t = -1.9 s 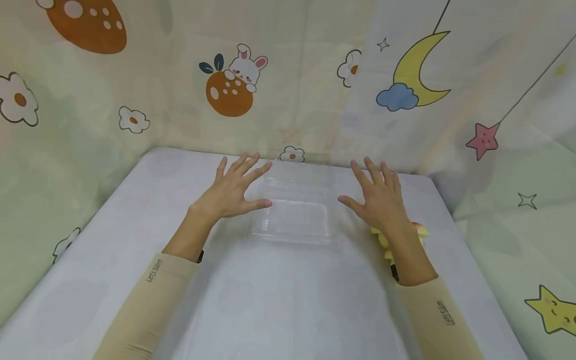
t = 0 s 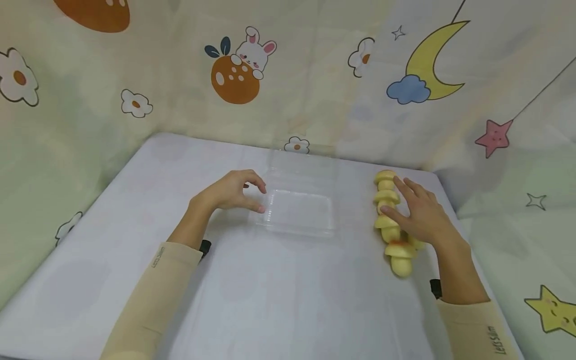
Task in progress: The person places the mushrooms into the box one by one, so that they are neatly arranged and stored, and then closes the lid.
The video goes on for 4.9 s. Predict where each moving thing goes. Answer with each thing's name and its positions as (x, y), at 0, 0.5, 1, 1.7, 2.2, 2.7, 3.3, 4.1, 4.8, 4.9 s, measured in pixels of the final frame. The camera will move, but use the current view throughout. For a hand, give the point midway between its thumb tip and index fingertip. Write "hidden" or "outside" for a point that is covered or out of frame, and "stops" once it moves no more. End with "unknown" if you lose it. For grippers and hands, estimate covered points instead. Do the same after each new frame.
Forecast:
yellow toy mushroom with red-tipped cap: (418, 243) (418, 243) (418, 243) (424, 233) (423, 231) (424, 218) (412, 206) (384, 195) (368, 189) (366, 188)
right hand: (393, 193) (402, 201) (414, 210) (423, 220) (420, 223) (420, 211) (407, 200) (381, 190) (365, 185) (363, 185)

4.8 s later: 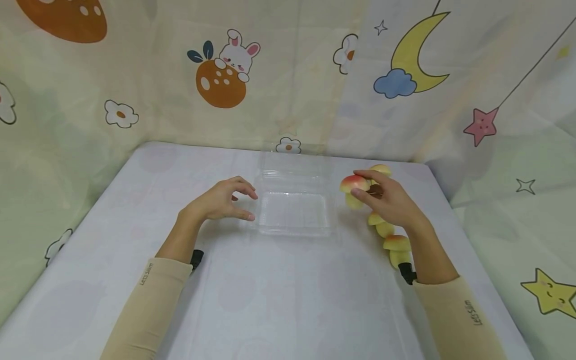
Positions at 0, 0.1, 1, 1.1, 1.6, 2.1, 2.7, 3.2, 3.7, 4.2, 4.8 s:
yellow toy mushroom with red-tipped cap: (355, 190) (352, 189) (327, 185) (325, 185) (310, 184) (299, 186) (287, 187) (285, 188) (280, 192) (275, 195) (275, 196)
right hand: (356, 182) (354, 182) (327, 179) (325, 179) (309, 178) (298, 180) (285, 181) (283, 182) (278, 187) (273, 188) (273, 191)

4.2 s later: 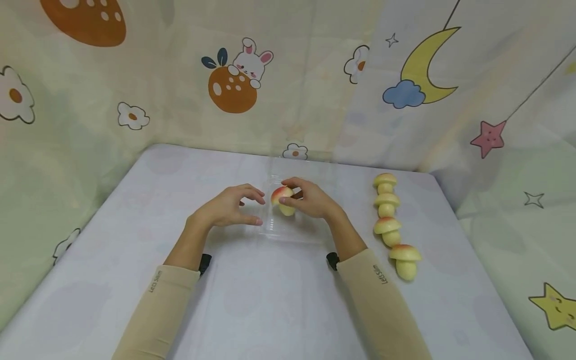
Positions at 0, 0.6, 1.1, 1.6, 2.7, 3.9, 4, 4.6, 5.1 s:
right hand: (282, 193) (281, 196) (281, 195) (295, 191) (341, 198) (401, 228) (403, 229) (408, 238) (409, 245)

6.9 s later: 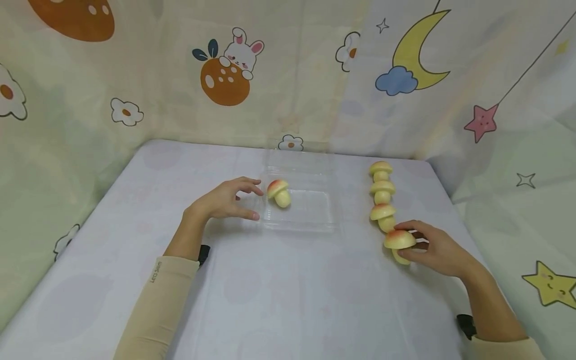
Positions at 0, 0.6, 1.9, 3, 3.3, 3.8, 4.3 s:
yellow toy mushroom with red-tipped cap: (400, 245) (391, 237) (329, 194) (313, 186) (307, 186) (302, 191) (299, 194)
right hand: (400, 243) (392, 236) (329, 193) (312, 184) (307, 185) (301, 190) (298, 191)

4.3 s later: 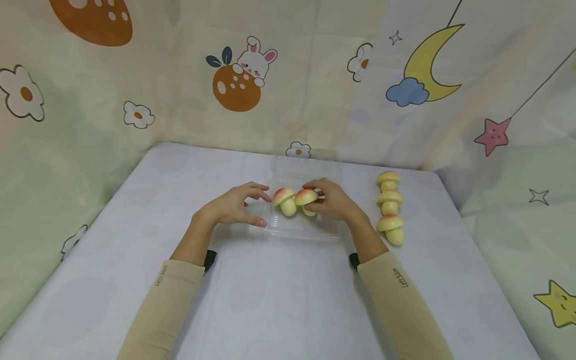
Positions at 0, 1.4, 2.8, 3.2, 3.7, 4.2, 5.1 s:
right hand: (306, 198) (312, 196) (347, 200) (352, 205) (365, 207) (380, 215) (393, 222)

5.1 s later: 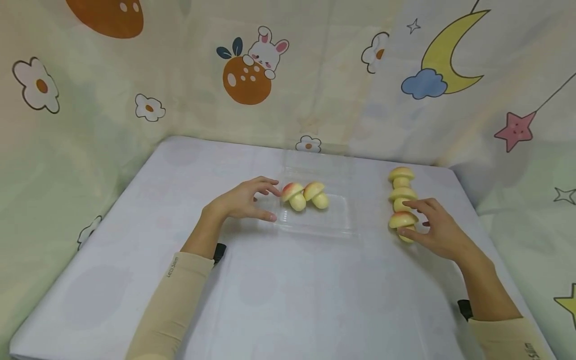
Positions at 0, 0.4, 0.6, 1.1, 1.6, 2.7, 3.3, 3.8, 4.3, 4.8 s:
yellow toy mushroom with red-tipped cap: (403, 226) (403, 226) (403, 226) (403, 224) (404, 225) (400, 213) (389, 202) (375, 194) (362, 192) (354, 191)
right hand: (406, 220) (404, 221) (404, 222) (406, 225) (406, 225) (400, 214) (388, 202) (375, 194) (361, 191) (353, 190)

